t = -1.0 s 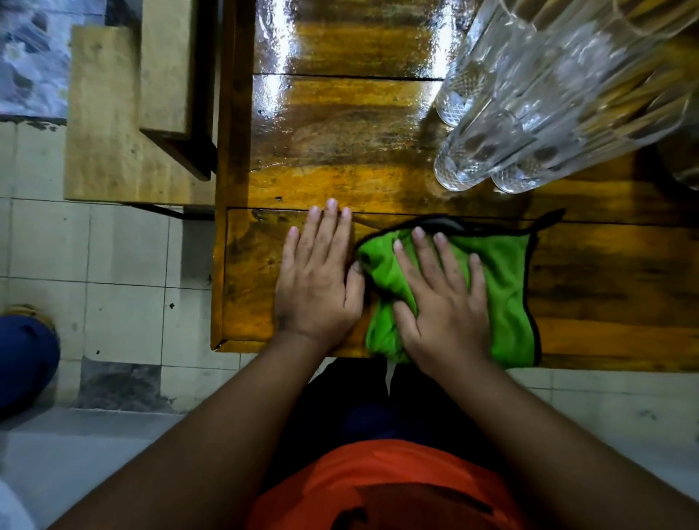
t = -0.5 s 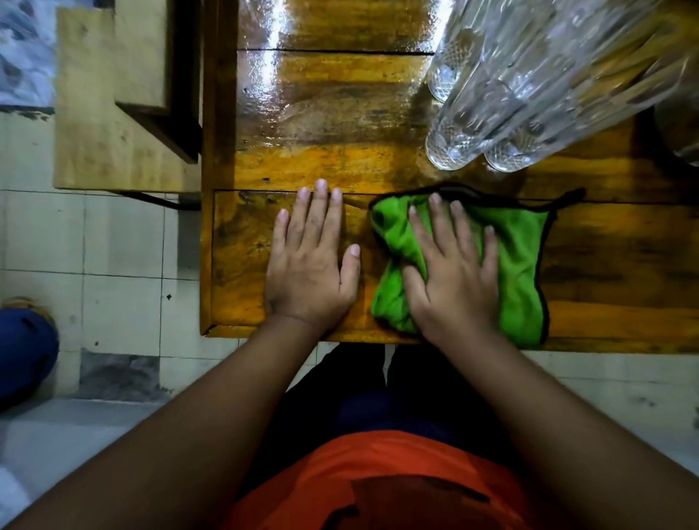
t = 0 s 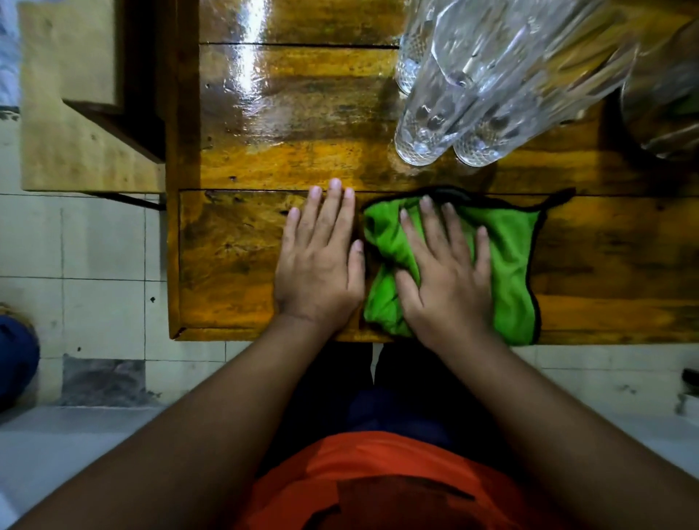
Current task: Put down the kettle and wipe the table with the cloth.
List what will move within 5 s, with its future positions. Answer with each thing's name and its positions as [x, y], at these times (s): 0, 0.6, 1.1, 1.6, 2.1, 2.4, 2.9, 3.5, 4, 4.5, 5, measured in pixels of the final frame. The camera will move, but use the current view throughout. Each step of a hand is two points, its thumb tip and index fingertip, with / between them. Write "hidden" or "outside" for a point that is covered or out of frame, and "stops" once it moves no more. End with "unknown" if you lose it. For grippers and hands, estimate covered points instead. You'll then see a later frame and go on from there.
green cloth with black trim: [455, 266] [467, 243] [488, 250] [511, 254] [539, 259] [562, 236] [576, 236] [593, 232] [585, 260] [561, 250] [545, 243]
left hand: [358, 243]/[343, 190] [363, 246]/[344, 190] [385, 243]/[371, 182] [415, 241]/[398, 185] [439, 245]/[423, 184] [453, 252]/[444, 199] [463, 250]/[447, 196] [495, 246]/[487, 193] [458, 237]/[440, 183] [451, 241]/[433, 186] [452, 243]/[435, 187]
right hand: [400, 273]/[407, 211] [412, 249]/[420, 189] [435, 271]/[444, 209] [457, 269]/[466, 208] [485, 285]/[494, 222] [506, 246]/[516, 185] [520, 246]/[532, 186] [538, 254]/[551, 192] [522, 268]/[543, 209] [496, 275]/[513, 213] [485, 258]/[501, 196]

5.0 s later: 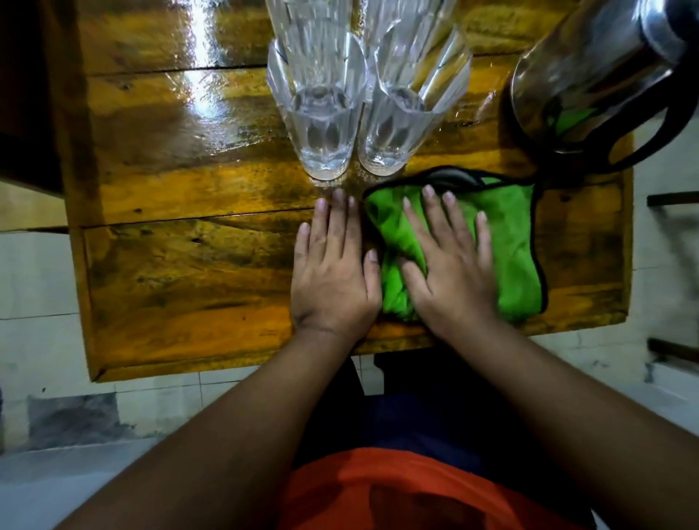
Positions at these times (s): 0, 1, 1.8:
green cloth with black trim: [457, 245] [497, 276] [535, 228]
left hand: [368, 253]/[344, 200] [367, 251]/[342, 201] [405, 248]/[371, 195]
right hand: [404, 265]/[411, 203] [446, 304]/[449, 242] [484, 239]/[493, 179]

